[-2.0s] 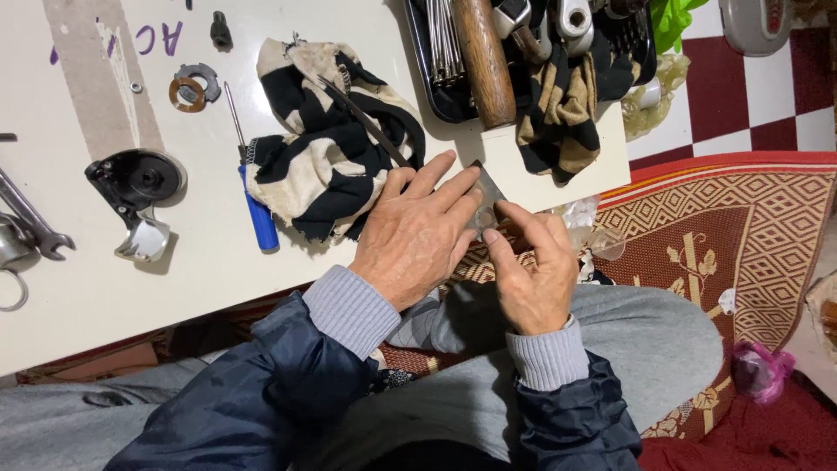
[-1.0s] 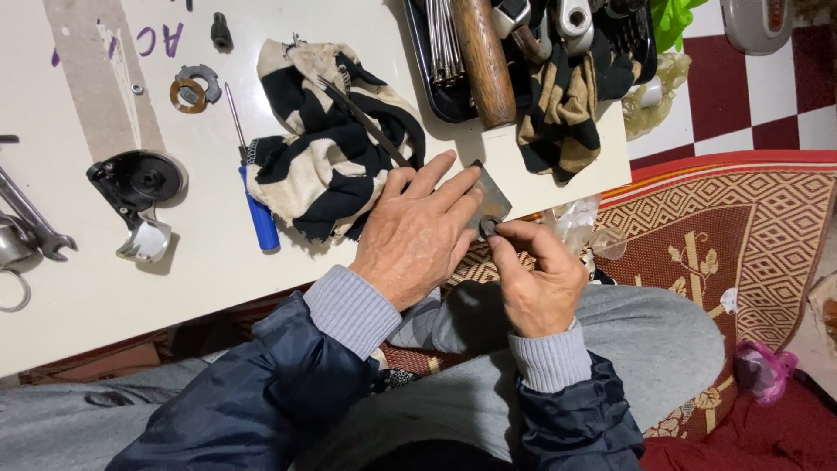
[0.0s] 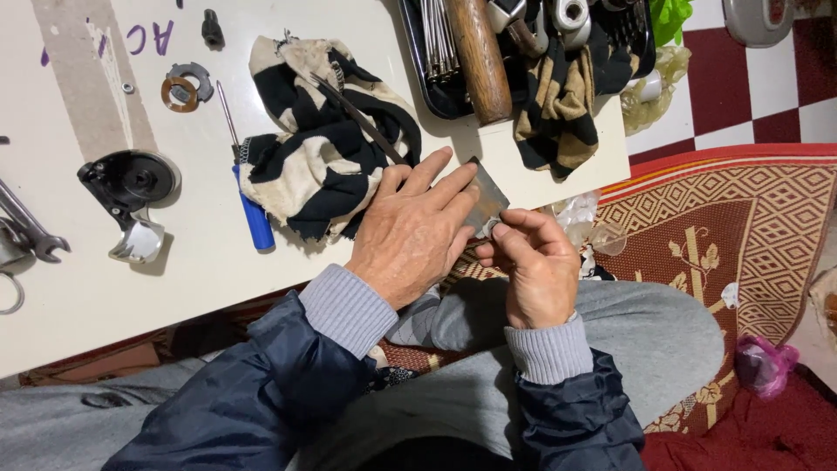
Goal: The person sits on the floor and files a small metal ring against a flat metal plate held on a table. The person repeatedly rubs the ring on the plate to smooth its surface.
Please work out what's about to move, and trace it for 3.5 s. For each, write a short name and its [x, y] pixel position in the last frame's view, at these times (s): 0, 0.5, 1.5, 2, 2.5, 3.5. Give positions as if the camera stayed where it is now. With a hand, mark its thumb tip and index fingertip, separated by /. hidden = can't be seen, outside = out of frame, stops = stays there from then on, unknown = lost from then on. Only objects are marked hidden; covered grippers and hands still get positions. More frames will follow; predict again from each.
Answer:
left hand: [470, 225]/[474, 189] [472, 224]/[476, 188] [471, 234]/[476, 188] [473, 235]/[472, 189] [481, 233]/[466, 195] [465, 203]/[465, 213]

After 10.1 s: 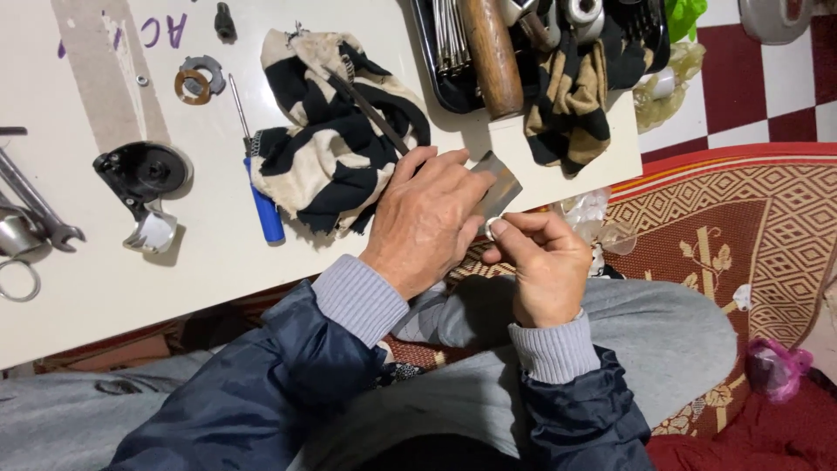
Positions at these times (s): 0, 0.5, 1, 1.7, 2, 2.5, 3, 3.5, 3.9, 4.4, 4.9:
small metal ring: [493, 228] [499, 225] [494, 224] [493, 224] [493, 223] [493, 224] [494, 222] [514, 214] [494, 227] stops
left hand: [478, 216]/[490, 177] [480, 216]/[490, 182] [486, 213]/[484, 209] [487, 215]/[483, 212] [485, 213]/[480, 212] [487, 210]/[481, 212] [487, 209]/[477, 214] [487, 209]/[478, 213] [488, 211]/[479, 213] stops
right hand: [500, 221]/[511, 215] [505, 221]/[517, 217] [500, 219]/[501, 228] [502, 219]/[503, 228] [502, 219]/[506, 227] [500, 219]/[509, 228] [499, 219]/[510, 229] [518, 215]/[524, 220] [497, 233]/[503, 228] [492, 235]/[488, 237] [496, 235]/[491, 236]

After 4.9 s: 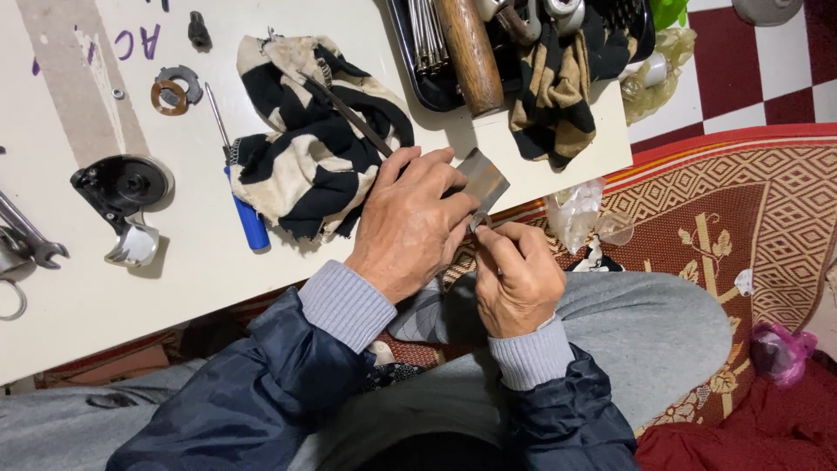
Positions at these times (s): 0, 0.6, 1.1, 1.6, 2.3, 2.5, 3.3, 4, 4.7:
small metal ring: [477, 224] [496, 216] [487, 218] stops
right hand: [482, 231]/[477, 233] [498, 221]/[514, 205] [489, 217]/[503, 211] [485, 212]/[498, 205] [487, 210]/[500, 203] [486, 211]/[500, 202] [488, 212]/[496, 201] [490, 209]/[503, 198] [491, 210]/[500, 207]

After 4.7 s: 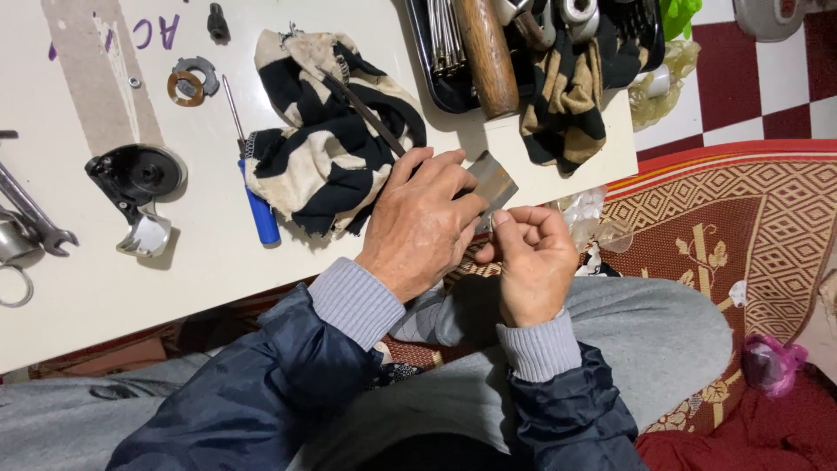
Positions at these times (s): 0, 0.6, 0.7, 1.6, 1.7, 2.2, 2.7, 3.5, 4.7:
left hand: [482, 211]/[479, 207] [482, 210]/[477, 208] [480, 211]/[478, 209] [481, 212]/[477, 209] [482, 211]/[478, 209] [483, 212]/[478, 210] [480, 210]/[478, 205] [485, 239]/[483, 228] [475, 238]/[479, 233]
right hand: [502, 214]/[511, 211] [502, 215]/[511, 212] [501, 216]/[510, 214] [497, 218]/[506, 219] [499, 216]/[509, 218] [494, 217]/[505, 219] [513, 222]/[526, 217] [489, 235]/[498, 238] [483, 238]/[489, 240]

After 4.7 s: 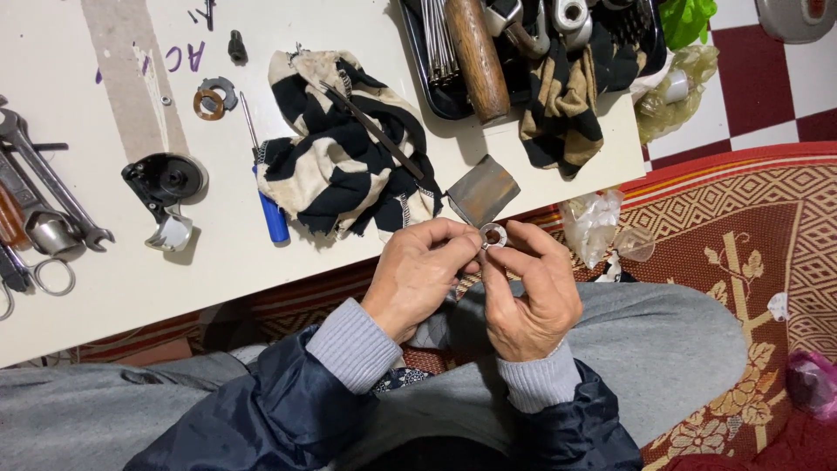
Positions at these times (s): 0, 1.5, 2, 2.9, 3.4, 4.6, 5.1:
left hand: [479, 244]/[485, 239] [473, 235]/[478, 220] stops
right hand: [486, 244]/[491, 246] [493, 226]/[504, 219] stops

